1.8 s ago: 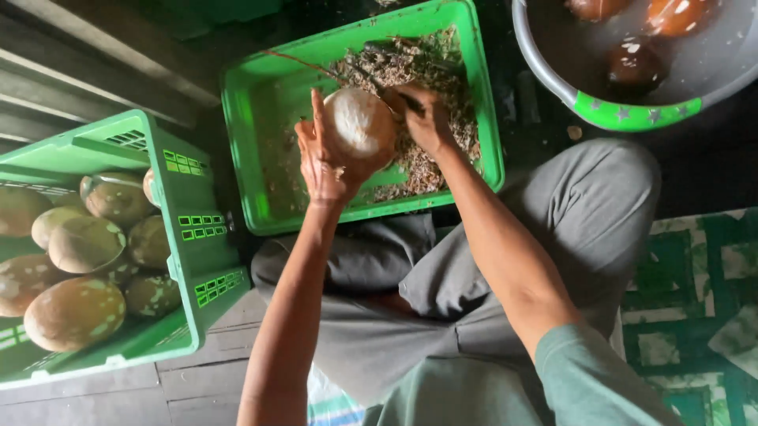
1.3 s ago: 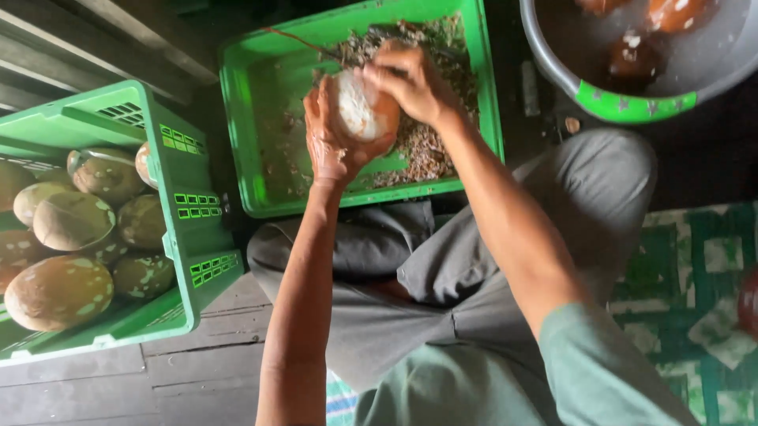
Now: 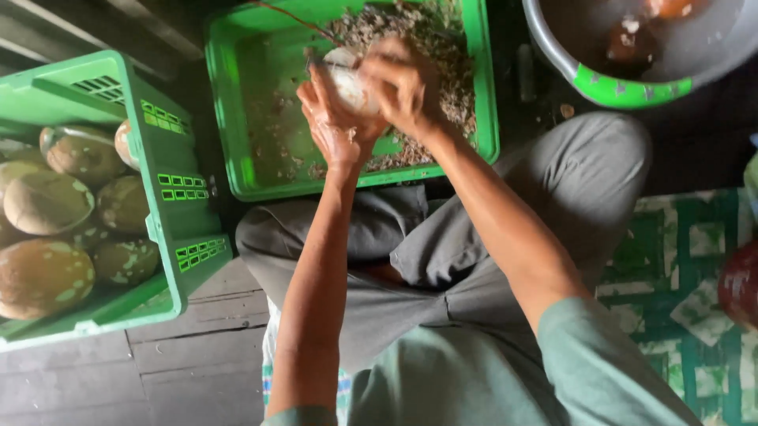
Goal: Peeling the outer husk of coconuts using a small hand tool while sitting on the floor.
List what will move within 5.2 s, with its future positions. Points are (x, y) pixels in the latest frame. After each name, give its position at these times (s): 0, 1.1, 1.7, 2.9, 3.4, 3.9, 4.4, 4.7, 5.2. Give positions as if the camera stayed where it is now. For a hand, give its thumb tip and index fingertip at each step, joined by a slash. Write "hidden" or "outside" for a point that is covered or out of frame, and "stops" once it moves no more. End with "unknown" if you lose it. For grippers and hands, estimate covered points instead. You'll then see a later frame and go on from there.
small dark-bladed knife: (346, 69) (372, 45) (349, 65) (365, 45) (375, 44) (383, 47) (379, 54) (373, 65) (386, 50)
left hand: (387, 99)/(314, 58) (390, 118)/(322, 61) (392, 106)/(317, 51) (396, 110)/(334, 48) (394, 118)/(332, 56) (394, 114)/(325, 53) (394, 115)/(330, 56) (389, 112)/(327, 54) (387, 114)/(333, 45)
right hand: (361, 69)/(363, 75) (371, 51)/(372, 43) (359, 69)/(362, 73) (375, 58)/(379, 55) (372, 50)/(373, 38) (383, 56)/(385, 50) (375, 63)/(378, 77) (374, 81)/(376, 74) (386, 61)/(382, 69)

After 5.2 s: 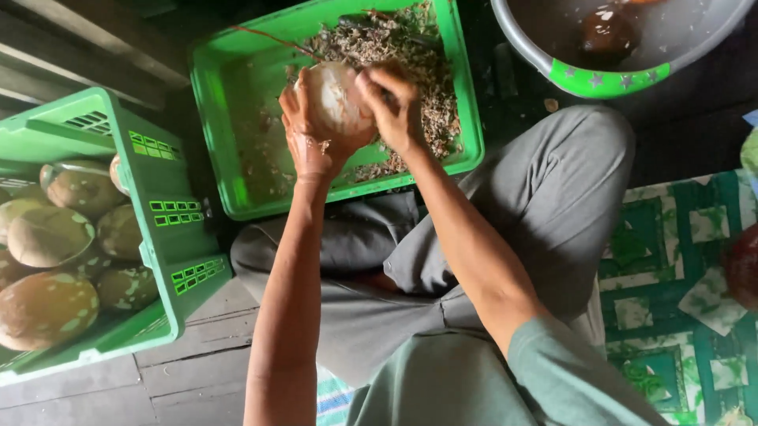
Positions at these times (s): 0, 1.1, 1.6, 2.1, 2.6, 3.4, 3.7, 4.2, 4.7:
small dark-bladed knife: (355, 69) (385, 82) (358, 77) (350, 73) (368, 66) (347, 64) (355, 75) (373, 75) (369, 74)
left hand: (368, 128)/(305, 69) (367, 133)/(309, 75) (368, 132)/(303, 79) (372, 129)/(305, 82) (375, 133)/(303, 77) (365, 129)/(298, 75) (367, 127)/(295, 79) (369, 122)/(297, 74) (371, 120)/(290, 77)
right hand: (355, 79)/(354, 86) (385, 87)/(376, 74) (360, 88)/(361, 90) (350, 84)/(350, 80) (371, 77)/(365, 80) (353, 78)/(343, 73) (359, 87)/(352, 84) (373, 90)/(376, 92) (377, 91)/(380, 75)

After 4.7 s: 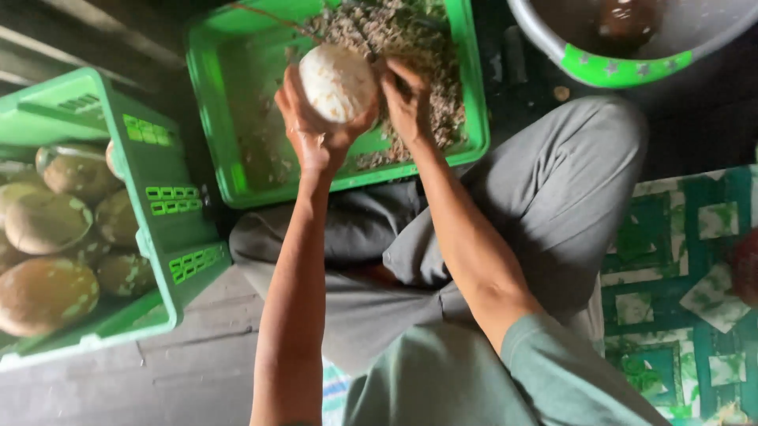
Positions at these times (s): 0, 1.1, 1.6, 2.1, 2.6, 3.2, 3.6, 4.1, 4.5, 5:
partly peeled white and orange coconut: (338, 85) (332, 92) (328, 80) (335, 83) (343, 89) (349, 83) (348, 83) (349, 78) (347, 86) (353, 86)
small dark-bladed knife: (375, 59) (383, 52) (314, 80) (336, 70) (387, 54) (367, 38) (361, 39) (393, 31) (334, 88) (365, 54)
left hand: (376, 110)/(291, 62) (371, 112)/(283, 69) (357, 91)/(294, 47) (368, 105)/(295, 48) (379, 122)/(297, 39) (382, 114)/(318, 46) (379, 114)/(307, 48) (373, 104)/(312, 44) (381, 111)/(313, 57) (390, 118)/(325, 51)
right hand: (384, 78)/(387, 61) (388, 67)/(383, 61) (325, 75)/(323, 74) (336, 76)/(338, 75) (383, 59)/(375, 53) (370, 55)/(361, 45) (362, 50)/(356, 52) (397, 44)/(391, 48) (345, 83)/(345, 77) (371, 70)/(367, 62)

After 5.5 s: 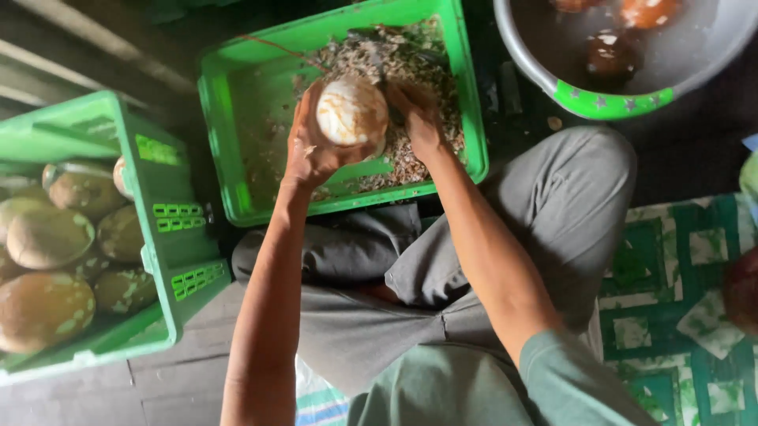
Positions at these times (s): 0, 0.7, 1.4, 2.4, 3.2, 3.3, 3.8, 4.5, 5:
partly peeled white and orange coconut: (351, 114) (353, 114) (344, 108) (346, 107) (350, 109) (345, 110) stops
small dark-bladed knife: (384, 80) (359, 74) (376, 74) (356, 64) (362, 61) (344, 91) (389, 58) (316, 104) (390, 66)
left hand: (372, 144)/(323, 80) (381, 140)/(329, 79) (363, 130)/(323, 86) (373, 119)/(326, 83) (375, 130)/(323, 84) (374, 127)/(322, 83) (366, 127)/(309, 99) (373, 129)/(310, 86) (377, 128)/(313, 90)
right hand: (391, 91)/(391, 104) (360, 80)/(361, 83) (373, 84)/(370, 80) (358, 73)/(360, 73) (364, 69)/(368, 59) (353, 101)/(348, 91) (396, 77)/(395, 70) (330, 103)/(330, 102) (392, 71)/(388, 68)

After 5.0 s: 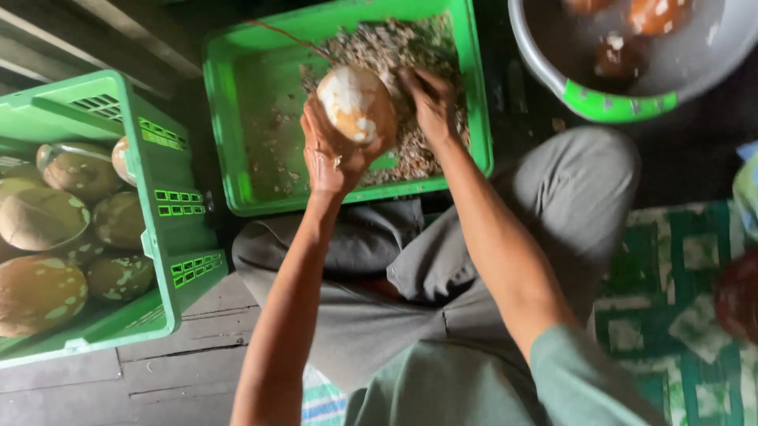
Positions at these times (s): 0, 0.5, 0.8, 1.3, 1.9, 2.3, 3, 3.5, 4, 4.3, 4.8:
small dark-bladed knife: (402, 70) (340, 95) (360, 78) (340, 93) (379, 70) (395, 70) (371, 69) (412, 75) (353, 97) (386, 76) (392, 74)
left hand: (386, 131)/(325, 89) (389, 127)/(331, 64) (389, 127)/(326, 65) (386, 139)/(348, 90) (387, 138)/(327, 76) (388, 134)/(313, 86) (392, 137)/(325, 78) (397, 142)/(321, 68) (395, 138)/(333, 79) (396, 140)/(325, 80) (398, 136)/(324, 84)
right hand: (404, 75)/(399, 72) (351, 99)/(354, 96) (357, 93)/(362, 96) (351, 97)/(354, 90) (382, 76)/(378, 76) (398, 78)/(396, 71) (372, 77)/(374, 68) (412, 82)/(408, 91) (364, 102)/(368, 103) (387, 83)/(381, 86) (401, 88)/(393, 84)

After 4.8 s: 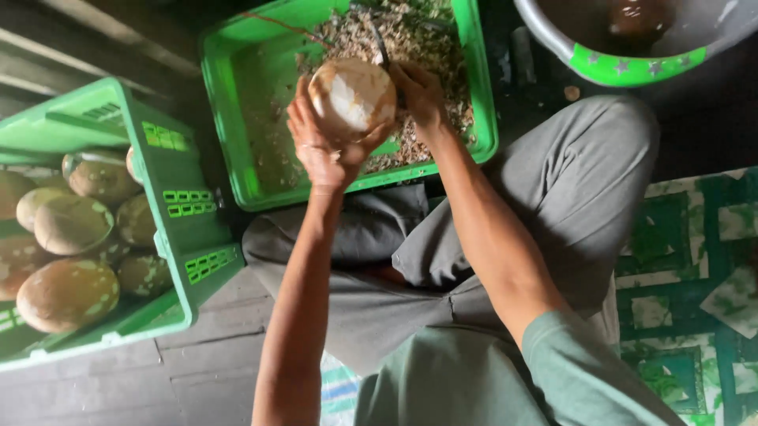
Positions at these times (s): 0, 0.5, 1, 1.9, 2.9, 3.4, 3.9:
small dark-bladed knife: (384, 56) (340, 69) (364, 76) (382, 68) (365, 53) (357, 57) (366, 63)
left hand: (392, 123)/(309, 77) (391, 125)/(321, 75) (402, 138)/(322, 55) (386, 126)/(320, 66) (396, 122)/(320, 74) (394, 119)/(316, 59) (384, 120)/(328, 70)
right hand: (394, 70)/(385, 67) (348, 74)/(355, 78) (370, 84)/(370, 89) (386, 71)/(380, 73) (364, 61)/(363, 62) (365, 69)/(361, 70) (368, 75)/(369, 77)

